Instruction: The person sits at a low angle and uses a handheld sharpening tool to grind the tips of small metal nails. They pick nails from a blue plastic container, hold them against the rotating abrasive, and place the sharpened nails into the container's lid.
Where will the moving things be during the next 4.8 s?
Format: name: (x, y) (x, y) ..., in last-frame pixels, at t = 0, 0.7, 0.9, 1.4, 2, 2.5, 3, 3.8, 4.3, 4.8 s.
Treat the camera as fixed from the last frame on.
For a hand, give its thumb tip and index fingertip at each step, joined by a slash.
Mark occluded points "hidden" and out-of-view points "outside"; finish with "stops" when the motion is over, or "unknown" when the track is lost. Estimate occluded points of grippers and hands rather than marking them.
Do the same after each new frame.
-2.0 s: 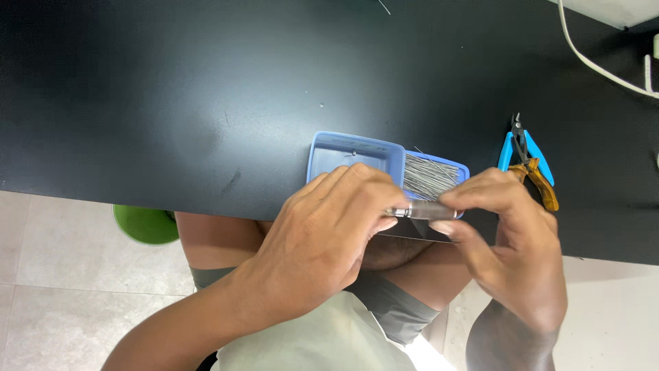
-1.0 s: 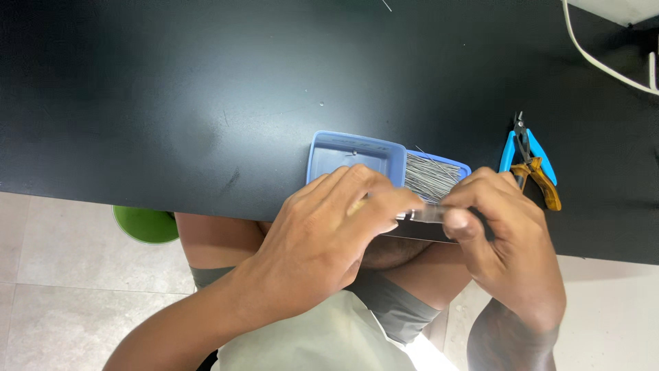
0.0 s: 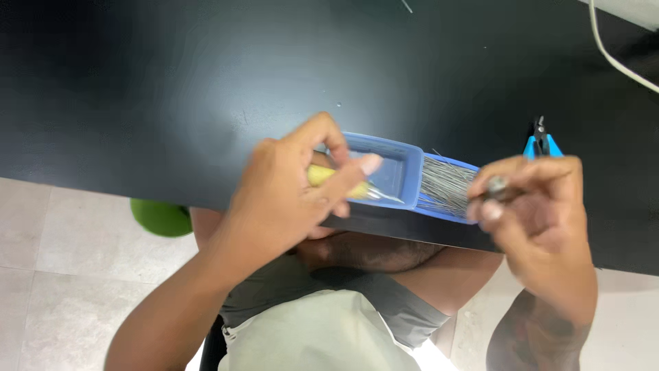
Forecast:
yellow-handled mandrel tool: (348, 185) (359, 229) (371, 238) (395, 273) (392, 277) (389, 253) (378, 220) (400, 219) stops
brown cylindrical winding tool: (498, 188) (515, 189) (519, 189) hidden hidden (511, 182) (465, 224) (441, 222) stops
thin metal wire: hidden hidden hidden (446, 273) (433, 278) (427, 223) (408, 177) (418, 219) (425, 249) (427, 235)
left hand: (375, 165)/(341, 169) (378, 215)/(362, 218) (387, 239)/(391, 237) (418, 283)/(428, 281) (414, 289)/(419, 287) (407, 270)/(424, 267) (390, 232)/(407, 225) (396, 215)/(407, 215) (396, 220)/(422, 212) (384, 219)/(415, 211)
right hand: (477, 208)/(501, 188) (463, 192)/(469, 195) (474, 196)/(472, 199) (458, 268)/(451, 266) (440, 275)/(436, 273) (459, 239)/(456, 191) (453, 240)/(483, 220) (447, 239)/(461, 227) (447, 234)/(460, 210) (454, 228)/(465, 213)

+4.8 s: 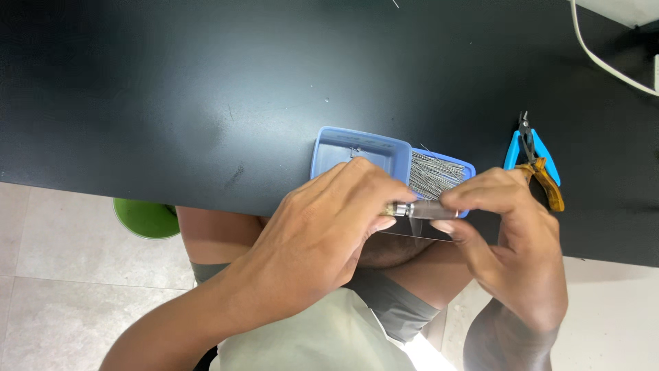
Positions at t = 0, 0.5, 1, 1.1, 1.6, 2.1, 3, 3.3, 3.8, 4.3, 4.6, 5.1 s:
yellow-handled mandrel tool: (387, 208) (384, 206) (388, 208) (385, 209) (346, 181) (323, 189) (377, 265) (374, 267) (377, 270) (364, 215) (365, 217) (380, 217)
brown cylindrical winding tool: (433, 210) (436, 208) (439, 209) (440, 211) (461, 195) hidden hidden hidden hidden (453, 219) (452, 220) (434, 218)
thin metal wire: (415, 226) (411, 207) (416, 214) (416, 211) hidden hidden hidden hidden hidden hidden hidden hidden
thin metal wire: hidden hidden hidden hidden hidden hidden (432, 261) (432, 257) (436, 249) (394, 170) (395, 173) (401, 259)
left hand: (373, 210)/(403, 201) (383, 209)/(403, 201) (391, 207)/(411, 198) (388, 209)/(399, 205) (374, 158)/(341, 164) (347, 164)/(318, 174) (405, 269)/(415, 272) (403, 275)/(405, 272) (406, 284)/(423, 286) (377, 225)/(394, 216) (379, 228)/(396, 219) (394, 225)/(404, 212)
right hand: (442, 218)/(452, 203) (448, 216)/(452, 206) (424, 217)/(438, 203) (432, 220)/(437, 213) (456, 211)/(474, 194) (444, 186)/(450, 182) (447, 253)/(439, 256) (433, 256)/(433, 261) (437, 254)/(421, 234) (443, 234)/(465, 211) (445, 233)/(479, 216) (441, 232)/(447, 209)

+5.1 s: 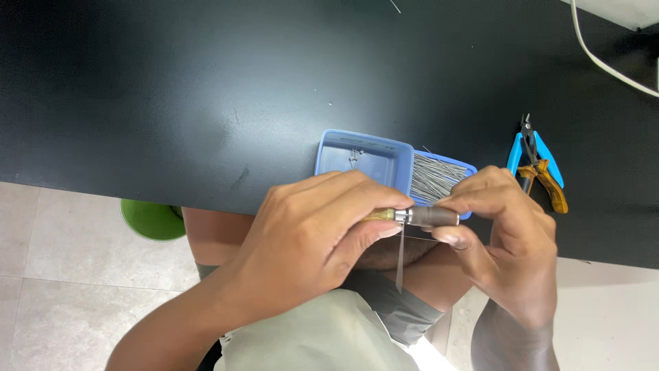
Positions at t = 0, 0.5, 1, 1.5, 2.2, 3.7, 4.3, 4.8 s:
yellow-handled mandrel tool: (379, 214) (382, 209) (365, 204) (368, 209) (363, 202) (368, 261) (379, 265) (375, 266)
thin metal wire: (401, 256) (410, 212) (403, 224) (408, 227) (411, 220) hidden hidden hidden
thin metal wire: hidden hidden hidden hidden hidden hidden (439, 259) (428, 250)
left hand: (393, 221)/(403, 209) (386, 210)/(399, 198) (376, 209)/(407, 205) (381, 212)/(415, 207) (377, 207)/(415, 199) (388, 247)/(374, 249) (404, 272)/(410, 271) (397, 280)/(404, 272)
right hand: (441, 230)/(447, 207) (438, 224)/(443, 209) (453, 219)/(446, 219) (463, 219)/(447, 229) (424, 229)/(439, 192) (461, 185)/(466, 190) (449, 255)/(445, 258) (418, 256)/(424, 262)

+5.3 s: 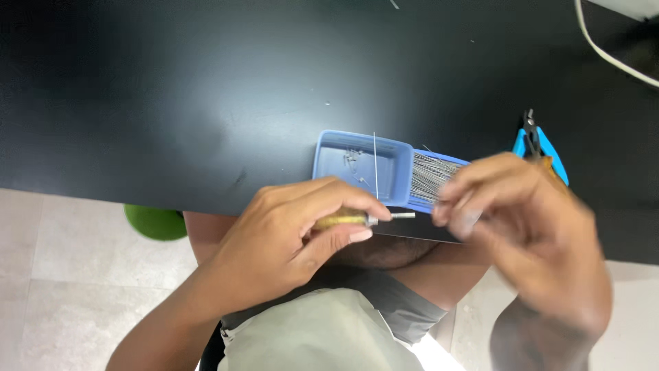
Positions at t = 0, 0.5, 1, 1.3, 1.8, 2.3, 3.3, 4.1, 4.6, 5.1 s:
yellow-handled mandrel tool: (350, 218) (349, 216) (355, 218) (382, 222) (355, 217) (356, 211) (355, 208) (333, 184) (331, 215) (382, 256)
brown cylindrical winding tool: hidden (443, 213) (419, 219) (424, 218) (425, 224) (426, 215) (428, 213) (466, 200) (492, 192) (514, 186)
thin metal wire: (376, 171) (377, 169) (391, 218) (400, 218) (397, 254) (403, 239) (402, 224) (353, 179) (330, 158) (330, 158)
left hand: (365, 228)/(382, 221) (365, 226)/(380, 216) (373, 226)/(385, 210) (380, 214)/(390, 216) (357, 213)/(405, 212) (361, 212)/(406, 206) (365, 211)/(407, 203) (360, 159)/(323, 170) (354, 190)/(322, 201) (390, 264)/(404, 260)
right hand: (452, 224)/(464, 204) (437, 224)/(475, 208) (427, 229)/(445, 212) (443, 223)/(439, 221) (445, 232)/(437, 232) (436, 230)/(439, 219) (432, 237)/(423, 189) (457, 215)/(482, 193) (448, 189)/(454, 187) (464, 196)/(467, 199)

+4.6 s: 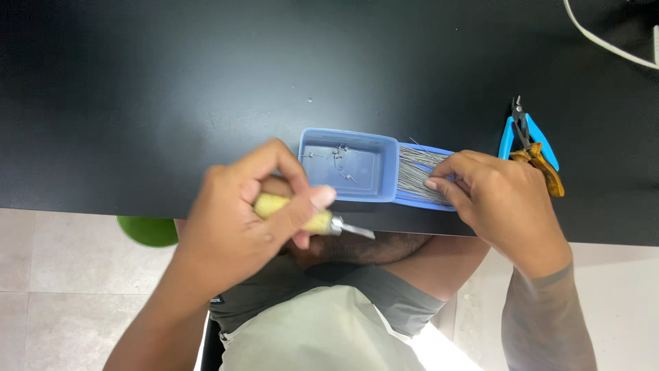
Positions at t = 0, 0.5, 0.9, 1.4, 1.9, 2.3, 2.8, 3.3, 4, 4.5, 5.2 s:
yellow-handled mandrel tool: (307, 216) (362, 256) (359, 272) (359, 279) (362, 290) (352, 247) (341, 227) (348, 229) (364, 221) (384, 226) (349, 212)
brown cylindrical winding tool: (474, 184) (498, 176) (486, 182) (468, 192) (446, 204) (480, 156) (440, 218) (413, 226) (420, 218) (421, 220) (424, 214)
thin metal wire: hidden hidden (418, 264) (410, 269) (414, 273) (393, 217) (368, 178) (368, 192) (390, 222) (394, 225) (395, 232)
left hand: (329, 190)/(298, 203) (370, 264)/(385, 258) (386, 272)/(398, 274) (382, 294)/(394, 286) (387, 303)/(410, 299) (376, 258)/(398, 256) (355, 233)/(377, 224) (363, 237)/(379, 218) (363, 219)/(375, 216) (367, 218)/(391, 217) (353, 211)/(398, 204)
right hand: (433, 182)/(440, 179) (449, 188)/(452, 191) (434, 254)/(425, 254) (417, 263)/(412, 258) (424, 263)/(415, 266) (427, 217)/(430, 167) (425, 230)/(461, 207) (416, 239)/(437, 221) (424, 229)/(430, 212) (437, 225)/(435, 222) (422, 232)/(434, 192)

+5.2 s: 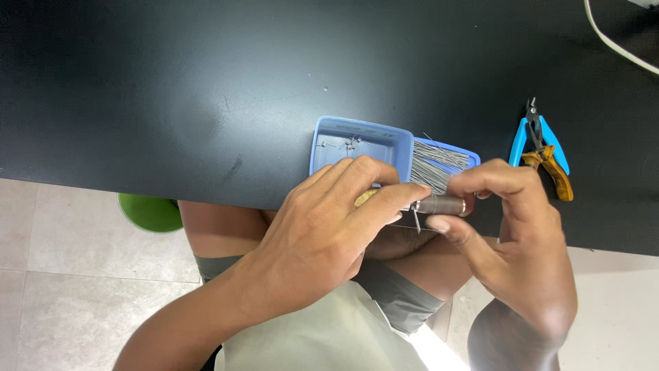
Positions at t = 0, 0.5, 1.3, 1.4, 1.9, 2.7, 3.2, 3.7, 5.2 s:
yellow-handled mandrel tool: (369, 198) (366, 197) (339, 178) (307, 157) (339, 214) (371, 264) (377, 273) (380, 280) (385, 223)
brown cylindrical winding tool: (442, 205) (440, 203) (479, 181) (515, 169) hidden hidden hidden hidden (442, 223)
thin metal wire: (416, 220) (411, 213) (365, 168) (360, 163) (338, 141) stops
thin metal wire: hidden hidden hidden hidden hidden (439, 257) (431, 259) (433, 265) (401, 254)
left hand: (372, 198)/(420, 192) (378, 199)/(420, 192) (370, 149)/(332, 158) (329, 137)/(294, 140) (361, 188)/(332, 191) (396, 266)/(404, 269) (399, 290)/(405, 281) (408, 295)/(427, 293) (401, 227)/(408, 216)
right hand: (440, 223)/(452, 184) (441, 228)/(437, 180) (462, 198)/(489, 177) (487, 169)/(484, 156) (450, 178)/(455, 177) (450, 249)/(449, 252) (426, 262)/(435, 267) (435, 266)/(432, 262) (445, 239)/(462, 212)

